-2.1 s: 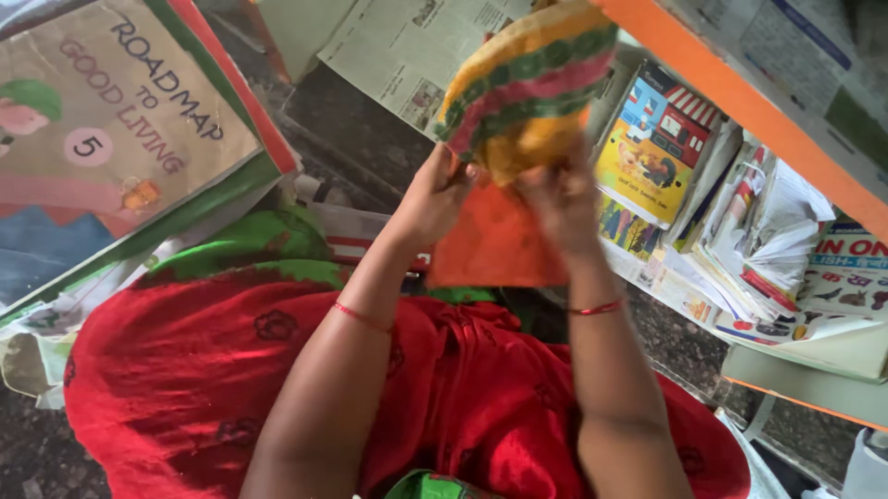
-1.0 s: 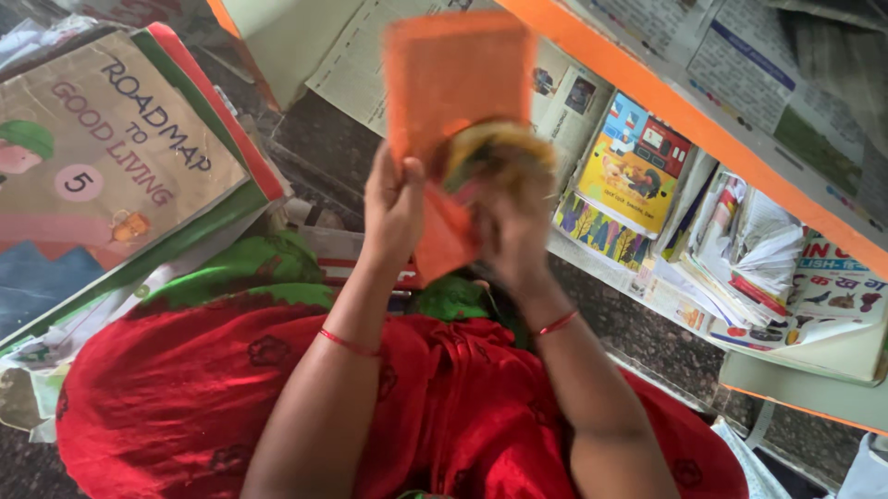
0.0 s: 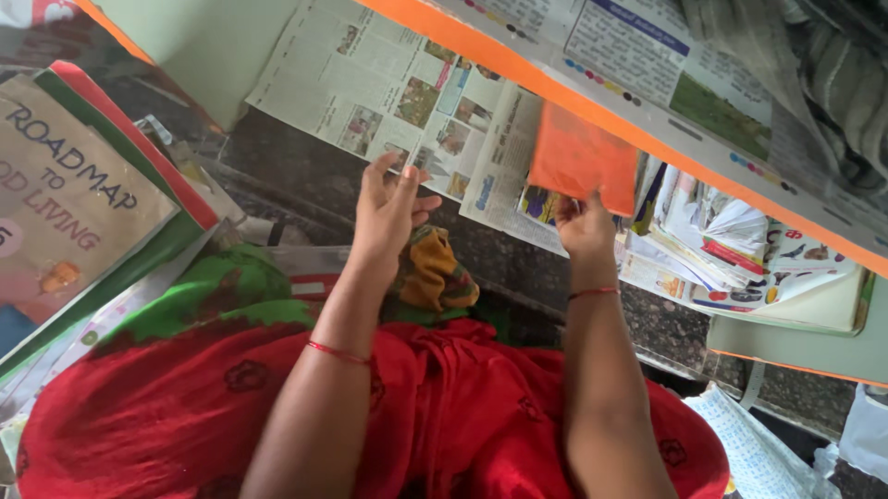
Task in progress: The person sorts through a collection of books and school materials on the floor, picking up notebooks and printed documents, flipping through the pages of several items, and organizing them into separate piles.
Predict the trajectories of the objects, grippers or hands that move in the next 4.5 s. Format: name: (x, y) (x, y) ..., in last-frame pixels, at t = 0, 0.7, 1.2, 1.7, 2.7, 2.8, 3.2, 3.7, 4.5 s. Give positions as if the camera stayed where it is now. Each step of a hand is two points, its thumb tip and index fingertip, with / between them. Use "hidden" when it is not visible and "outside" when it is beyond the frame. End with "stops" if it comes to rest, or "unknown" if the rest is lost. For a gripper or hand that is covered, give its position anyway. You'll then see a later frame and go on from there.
yellow striped cloth: (436, 272) (436, 272) (436, 272) (436, 272) (415, 264) (419, 258) (445, 141) (398, 167) (407, 295)
orange-covered book: (586, 152) (531, 148) stops
Roadmap to Good Living book: (49, 215) (49, 215) (157, 223) (422, 172) (308, 145) (317, 141) (394, 156) (435, 147) (335, 121)
left hand: (410, 167)/(393, 156) (252, 196)/(123, 161) (301, 214)/(302, 175) (387, 210)/(362, 166) (270, 165)/(251, 142) (282, 166)/(261, 135) (366, 200)/(357, 149) (376, 214)/(384, 168) (281, 157)/(274, 132)
right hand: (598, 185)/(588, 182) (578, 168)/(570, 171) (472, 159)/(463, 161) (490, 181)/(478, 175) (427, 238)/(419, 225) (432, 215)/(436, 211) (496, 154)/(492, 144) (411, 204)/(401, 165) (420, 232)/(412, 207)

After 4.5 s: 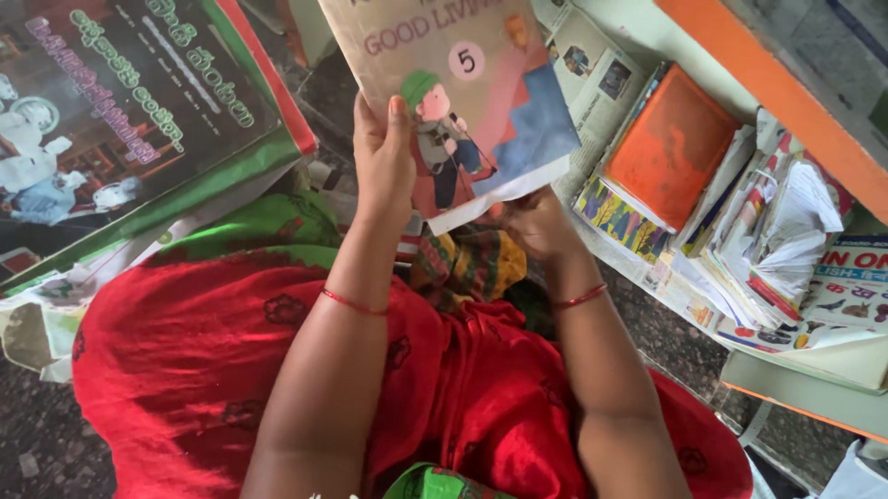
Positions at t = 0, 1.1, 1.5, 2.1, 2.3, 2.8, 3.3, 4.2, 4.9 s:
Roadmap to Good Living book: (451, 76) (495, 65) (466, 98) (454, 105) (469, 102) (476, 115) (643, 123) (654, 156) (654, 156)
dark Telugu magazine: (104, 122) (104, 122) (104, 122) (104, 122) (104, 122) (104, 122) (104, 122) (104, 122) (323, 137)
left hand: (397, 97)/(393, 72) (429, 109)/(425, 78) (359, 102)/(375, 91) (347, 104)/(382, 101) (365, 102)/(402, 97) (427, 119)/(397, 117) (485, 139)/(463, 131) (326, 166)/(229, 91) (457, 161)/(448, 148)
right hand: (495, 207)/(490, 181) (527, 195)/(521, 190) (528, 208)/(513, 187) (504, 186)/(529, 148) (518, 172)/(541, 139) (599, 159)/(560, 145) (637, 177)/(630, 166) (592, 167)/(585, 167) (414, 233)/(430, 156)

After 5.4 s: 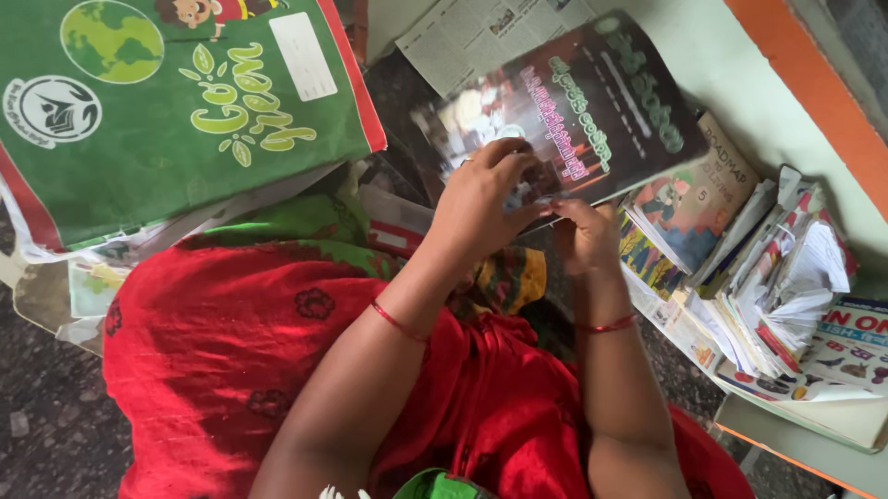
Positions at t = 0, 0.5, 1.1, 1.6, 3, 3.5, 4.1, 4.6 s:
dark Telugu magazine: (562, 122) (593, 160) (617, 146) (645, 157) (726, 200) (793, 207) stops
green Go Green notebook: (173, 104) (173, 104) (173, 104) (173, 104) (173, 104) (198, 99) (550, 149) (557, 122)
left hand: (544, 207)/(538, 159) (560, 211)/(540, 158) (526, 154)/(540, 154) (549, 174)/(573, 178) (462, 140)/(418, 70) (371, 131)/(381, 94) (571, 272)/(580, 231) (475, 137)/(464, 117)
right hand: (554, 198)/(549, 182) (604, 180)/(589, 171) (644, 156)/(601, 146) (625, 193)/(643, 163) (654, 248)/(669, 221) (568, 172)/(578, 151) (601, 183)/(596, 165) (647, 196)/(653, 159)

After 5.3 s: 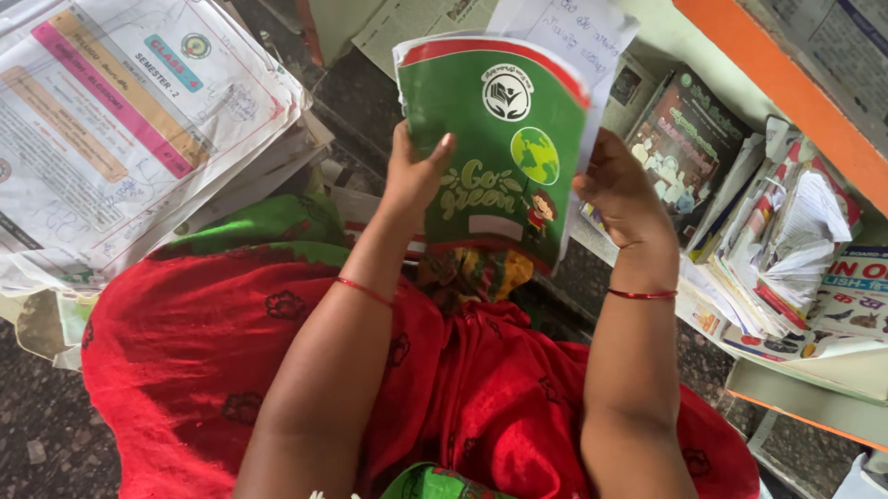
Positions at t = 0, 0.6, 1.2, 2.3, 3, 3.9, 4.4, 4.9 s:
green Go Green notebook: (493, 152) (498, 133) (538, 163) (513, 207) (510, 132) (544, 169) (512, 131) (430, 86)
left hand: (448, 138)/(435, 114) (494, 156)/(488, 143) (412, 100)/(450, 102) (430, 137)/(442, 157) (431, 117)/(437, 103) (496, 178)/(475, 134) (462, 142)/(443, 100) (393, 110)/(361, 70)
right hand: (581, 175)/(569, 132) (493, 191)/(558, 106) (596, 158)/(637, 122) (570, 187)/(571, 173) (556, 158)/(543, 135) (597, 165)/(562, 143) (656, 141)/(591, 136) (497, 237)/(503, 217)

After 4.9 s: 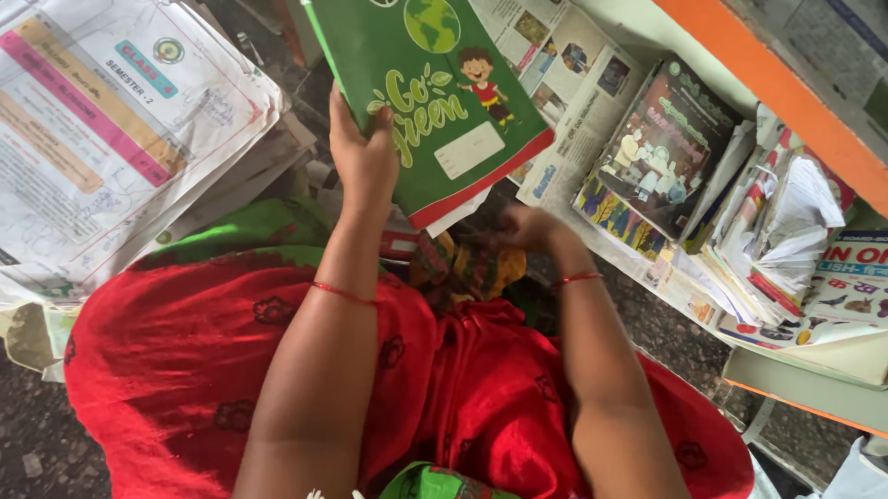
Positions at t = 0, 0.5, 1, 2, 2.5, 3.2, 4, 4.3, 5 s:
yellow striped cloth: (472, 263) (514, 201) (487, 223) (452, 244) (451, 258) (450, 274) stops
green Go Green notebook: (423, 86) (440, 108) (560, 174) (446, 86) (566, 160) (520, 130) (664, 152) (672, 152) (652, 148)
left hand: (387, 111)/(355, 71) (405, 123)/(387, 80) (481, 190)/(496, 129) (384, 106)/(366, 78) (467, 138)/(456, 106) (458, 139)/(430, 113) (477, 132)/(473, 126) (465, 132)/(462, 126) (231, 174)/(186, 94)
right hand: (495, 237)/(501, 217) (587, 175)/(573, 158) (478, 179)/(474, 131) (475, 262)/(443, 234) (534, 482)/(487, 431) (588, 180)/(594, 174) (639, 210)/(627, 204) (638, 205)/(626, 198) (527, 157)/(505, 170)

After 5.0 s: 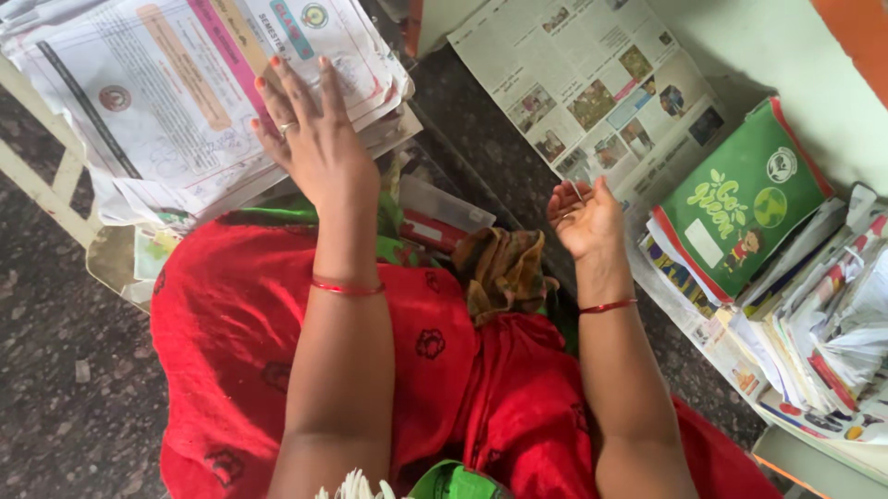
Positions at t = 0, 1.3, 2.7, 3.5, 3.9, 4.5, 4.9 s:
white Class 4 Semester 2 textbook: (201, 90) (467, 148) (615, 168) (593, 165) (626, 142) (630, 138) (593, 172)
left hand: (336, 141)/(317, 59) (570, 194)/(574, 154) (537, 165)/(537, 144) (526, 171)/(516, 141) (543, 155)/(522, 153) (524, 151)/(519, 136) (506, 172)/(510, 159)
right hand: (606, 179)/(581, 187) (514, 231)/(557, 166) (644, 197)/(671, 162) (610, 199)/(617, 183) (678, 181)/(688, 166) (644, 187)/(667, 160) (604, 207)/(608, 196)

